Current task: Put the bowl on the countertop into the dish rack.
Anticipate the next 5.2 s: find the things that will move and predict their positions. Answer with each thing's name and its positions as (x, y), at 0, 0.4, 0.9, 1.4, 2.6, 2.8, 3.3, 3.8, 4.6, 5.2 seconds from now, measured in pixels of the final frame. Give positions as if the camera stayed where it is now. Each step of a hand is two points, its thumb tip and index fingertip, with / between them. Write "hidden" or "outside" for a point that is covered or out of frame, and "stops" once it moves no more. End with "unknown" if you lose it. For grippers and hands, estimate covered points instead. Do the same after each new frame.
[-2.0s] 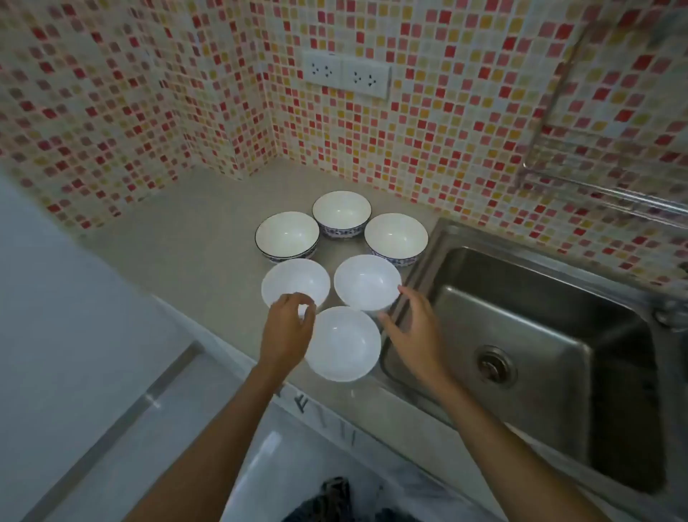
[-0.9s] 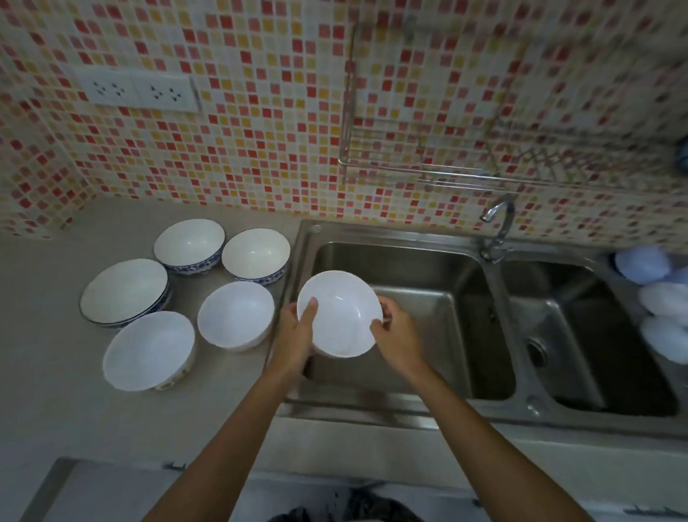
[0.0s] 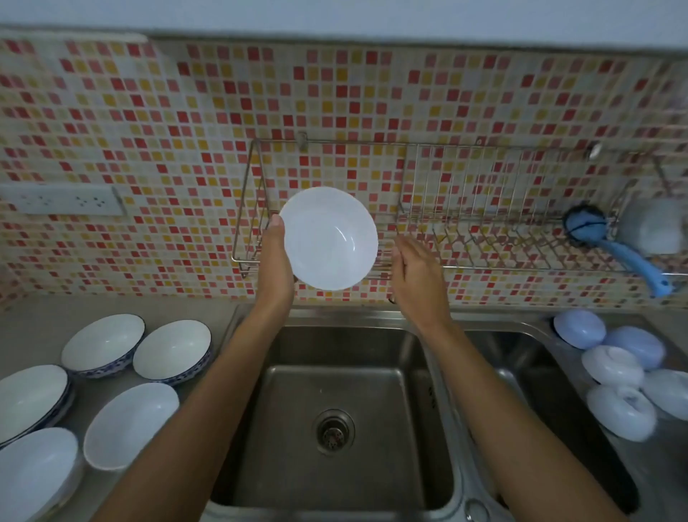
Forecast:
white bowl with orange and green print: (328, 238) (362, 213) (357, 236) (361, 241) (370, 231) stops
white bowl with bear print: (130, 426) (130, 426) (130, 426) (130, 426) (130, 426) (130, 426) (132, 426) (139, 419) (196, 271) (285, 209)
left hand: (278, 218)/(291, 212) (370, 205)/(344, 173) (377, 260)/(370, 209) (363, 247)/(363, 222) (326, 279)/(316, 249) (237, 340)/(227, 311) (55, 465)/(34, 440) (94, 426)/(86, 407) (137, 249)/(155, 247) (246, 183)/(246, 179)
right hand: (394, 250)/(395, 236) (388, 266)/(399, 250) (386, 262)/(397, 251) (388, 264)/(398, 250) (365, 281)/(383, 258) (266, 359)/(280, 328) (137, 443)/(176, 403) (167, 431)/(181, 399) (247, 255)/(241, 271) (345, 250)/(361, 239)

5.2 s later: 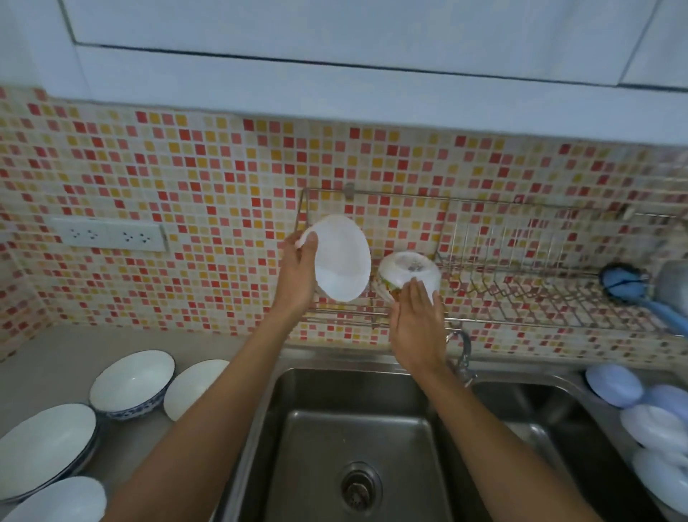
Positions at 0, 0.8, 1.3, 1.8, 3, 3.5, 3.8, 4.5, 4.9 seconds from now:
white bowl with bear print: (338, 257) (339, 278) (340, 275) (334, 276) stops
white bowl with green cartoon print: (58, 503) (58, 503) (58, 503) (58, 503) outside (143, 473) (246, 394) (372, 275) (413, 245)
left hand: (312, 235)/(306, 229) (354, 298)/(357, 261) (354, 285)/(353, 272) (356, 289)/(349, 270) outside (79, 517)/(98, 485) (195, 386)/(207, 386) (340, 250)/(343, 245) (429, 261)/(411, 220)
right hand: (397, 301)/(407, 288) (396, 302)/(407, 292) (400, 310)/(408, 295) (402, 319)/(408, 301) outside/(112, 495) (167, 481)/(180, 453) (267, 417)/(277, 391) (433, 296)/(457, 280) (435, 307)/(455, 297)

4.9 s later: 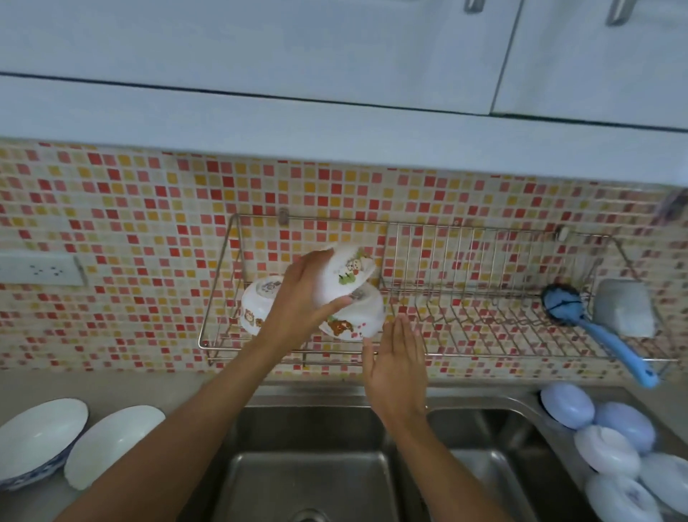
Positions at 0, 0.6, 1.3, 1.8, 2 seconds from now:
white bowl with green cartoon print: (341, 274) (351, 296) (351, 304) (345, 306) (345, 306)
left hand: (352, 294)/(334, 249) (352, 330)/(355, 278) (351, 302)/(342, 271) (293, 335)/(279, 315) (284, 356)/(272, 320)
right hand: (368, 340)/(393, 327) (371, 338)/(393, 326) (370, 340)/(393, 327) (372, 344)/(387, 325) (357, 352)/(380, 325)

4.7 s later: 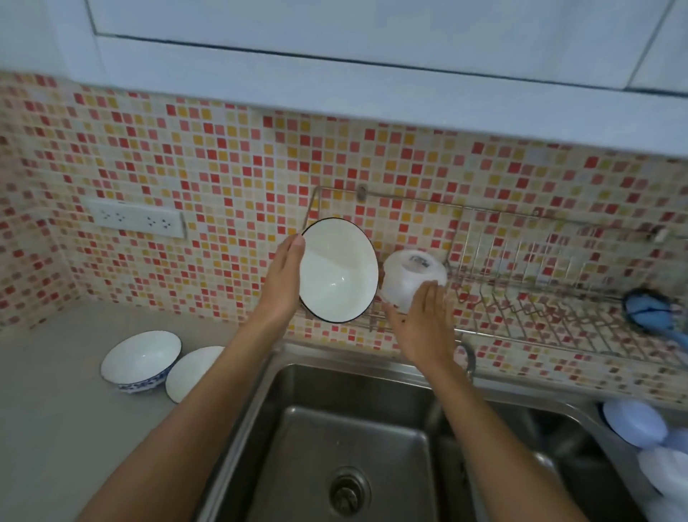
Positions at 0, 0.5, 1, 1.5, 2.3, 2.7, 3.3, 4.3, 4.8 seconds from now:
dark-rimmed bowl with blue pattern: (337, 270) (356, 220) (344, 262) (341, 272) (335, 273) stops
blue floral bowl: (193, 373) (193, 373) (193, 373) (193, 373) (193, 373) (193, 373) (203, 379) (318, 333) (385, 270)
left hand: (295, 237)/(301, 233) (374, 228)/(358, 194) (364, 287)/(366, 251) (361, 304)/(365, 256) (337, 297)/(335, 276) (228, 356)/(220, 336) (181, 394)/(182, 398) (271, 308)/(296, 300) (358, 237)/(355, 230)
right hand: (387, 302)/(429, 279) (391, 300)/(432, 279) (389, 300)/(429, 279) (390, 301)/(429, 280) (391, 303)/(423, 284) (300, 384)/(328, 354) (218, 398)/(227, 399) (414, 325)/(403, 333) (429, 311)/(468, 295)

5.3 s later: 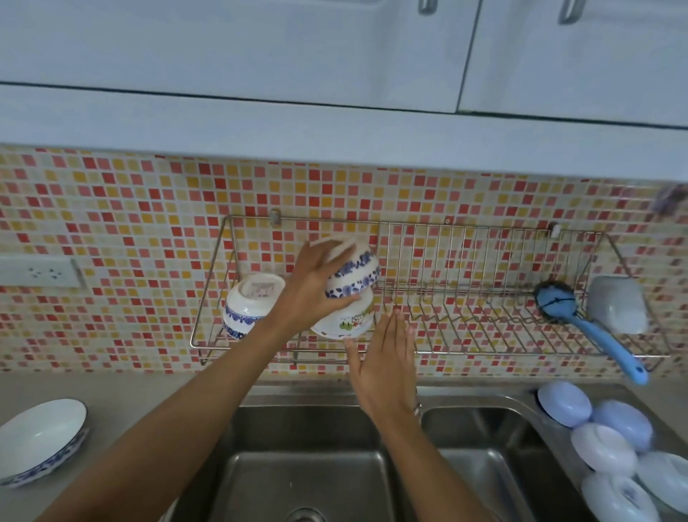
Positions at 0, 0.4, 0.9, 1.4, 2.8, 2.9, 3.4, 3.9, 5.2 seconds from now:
blue floral bowl: (345, 266) (341, 295) (344, 300) stops
blue floral bowl: (40, 441) (40, 441) (40, 441) (40, 441) (36, 440) (42, 440) (62, 448) (128, 416) (272, 254)
left hand: (359, 295)/(351, 244) (350, 327)/(359, 283) (345, 335)/(360, 289) (292, 316)/(283, 287) outside outside (5, 462)/(12, 464) (55, 405)/(90, 396) (289, 268)/(269, 226)
right hand: (349, 338)/(389, 310) (350, 338)/(388, 311) (349, 338)/(388, 312) (350, 340)/(373, 309) (29, 449)/(79, 443) (31, 454)/(76, 447) (69, 472)/(73, 466) (140, 445)/(152, 439) (302, 343)/(337, 316)

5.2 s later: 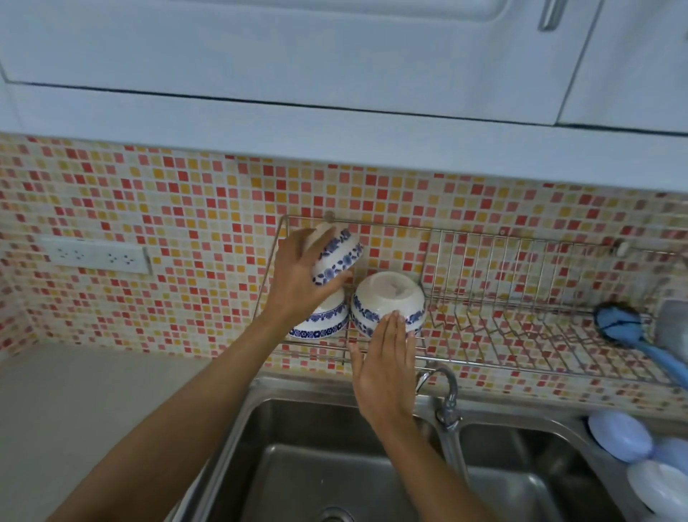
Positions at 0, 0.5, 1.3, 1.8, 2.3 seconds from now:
blue floral bowl: (331, 254) (317, 283) (313, 298) stops
left hand: (348, 269)/(331, 227) (332, 320)/(337, 281) (330, 327)/(334, 289) (314, 315)/(302, 289) (305, 364)/(288, 319)
right hand: (353, 343)/(386, 319) (354, 342)/(387, 320) (353, 344)/(387, 321) (354, 343)/(386, 315) (359, 358)/(382, 325)

